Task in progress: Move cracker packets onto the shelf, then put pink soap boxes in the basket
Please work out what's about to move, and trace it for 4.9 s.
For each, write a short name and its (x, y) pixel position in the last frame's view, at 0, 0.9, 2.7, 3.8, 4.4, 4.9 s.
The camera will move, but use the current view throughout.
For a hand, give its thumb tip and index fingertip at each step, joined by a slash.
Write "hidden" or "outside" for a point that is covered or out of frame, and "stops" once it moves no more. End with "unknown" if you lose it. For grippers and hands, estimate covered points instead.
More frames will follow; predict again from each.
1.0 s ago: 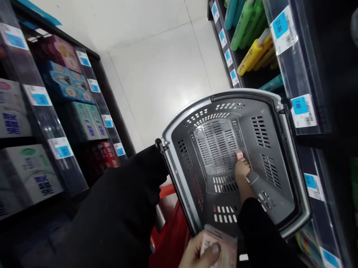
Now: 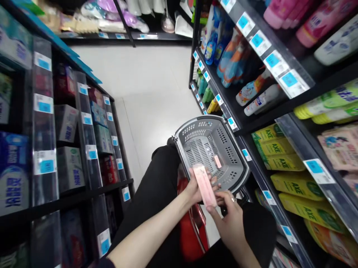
pink soap box: (205, 186) (216, 176) (215, 159) (212, 158) stops
pink soap box: hidden hidden hidden (334, 142) (270, 190) hidden
left hand: (191, 166)/(206, 175) (214, 176)/(213, 171) (213, 212)/(209, 199) (197, 196)/(195, 191) (188, 159)/(183, 157) (186, 161)/(183, 159)
right hand: (209, 205)/(213, 197) (217, 184)/(218, 180) (211, 159)/(213, 160) (341, 154)/(354, 150) (269, 197)/(263, 185) unknown

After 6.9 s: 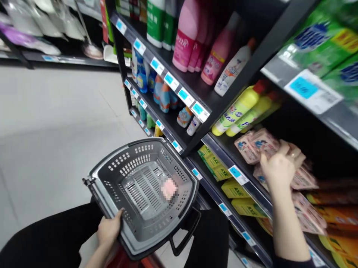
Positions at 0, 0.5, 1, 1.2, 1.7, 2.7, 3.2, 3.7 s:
grey shopping basket: hidden (153, 196) (151, 194) (151, 193) (149, 194) (155, 192) (156, 187) (155, 187)
pink soap box: (267, 144) (266, 146) (240, 189) (220, 223) (206, 239) (168, 204) (163, 199) (164, 199)

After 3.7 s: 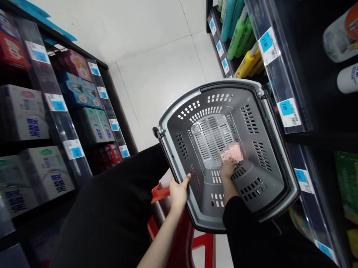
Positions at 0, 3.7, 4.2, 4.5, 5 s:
right hand: (223, 162)/(228, 160) (230, 155)/(234, 152) (231, 152)/(233, 147) (221, 161)/(216, 153) (226, 158)/(220, 151)

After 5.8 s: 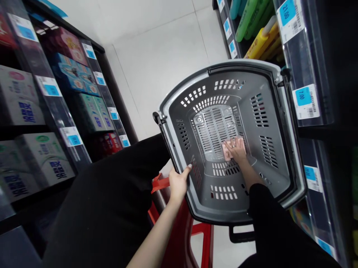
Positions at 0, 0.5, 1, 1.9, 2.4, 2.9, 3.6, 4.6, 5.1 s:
grey shopping basket: (229, 143) (230, 143) (228, 144) (227, 146) (218, 167) (204, 185) (203, 168) (206, 165) (205, 164)
pink soap box: (242, 144) (242, 144) (242, 144) (242, 144) (242, 144) (242, 144) hidden hidden (226, 139)
right hand: (230, 149)/(225, 142) (234, 149)/(230, 140) (227, 154)/(221, 143) (221, 163)/(222, 157) (269, 206)/(289, 203) (269, 196)/(279, 178) (266, 190)/(283, 179) (263, 189)/(282, 179) (260, 187)/(279, 179)

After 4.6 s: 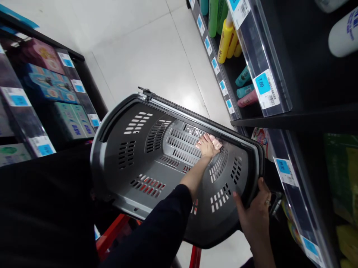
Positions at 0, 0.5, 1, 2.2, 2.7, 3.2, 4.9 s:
grey shopping basket: (178, 167) (176, 167) (177, 167) (177, 165) (175, 164) (178, 168) outside
left hand: (220, 148)/(205, 134) (207, 140)/(198, 136) (204, 141)/(205, 143) unknown

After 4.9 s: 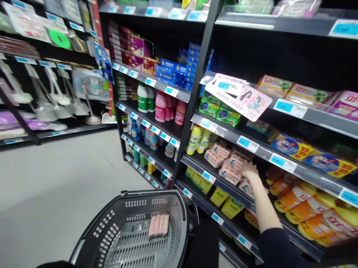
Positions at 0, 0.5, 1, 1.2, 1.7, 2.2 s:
pink soap box: (249, 186) (253, 189) (215, 184) outside outside (152, 256)
right hand: (239, 168)/(244, 162) (240, 169)/(244, 164) (225, 191)/(224, 184) (191, 256)/(188, 247) (160, 244)/(164, 256) (165, 222)/(164, 232)

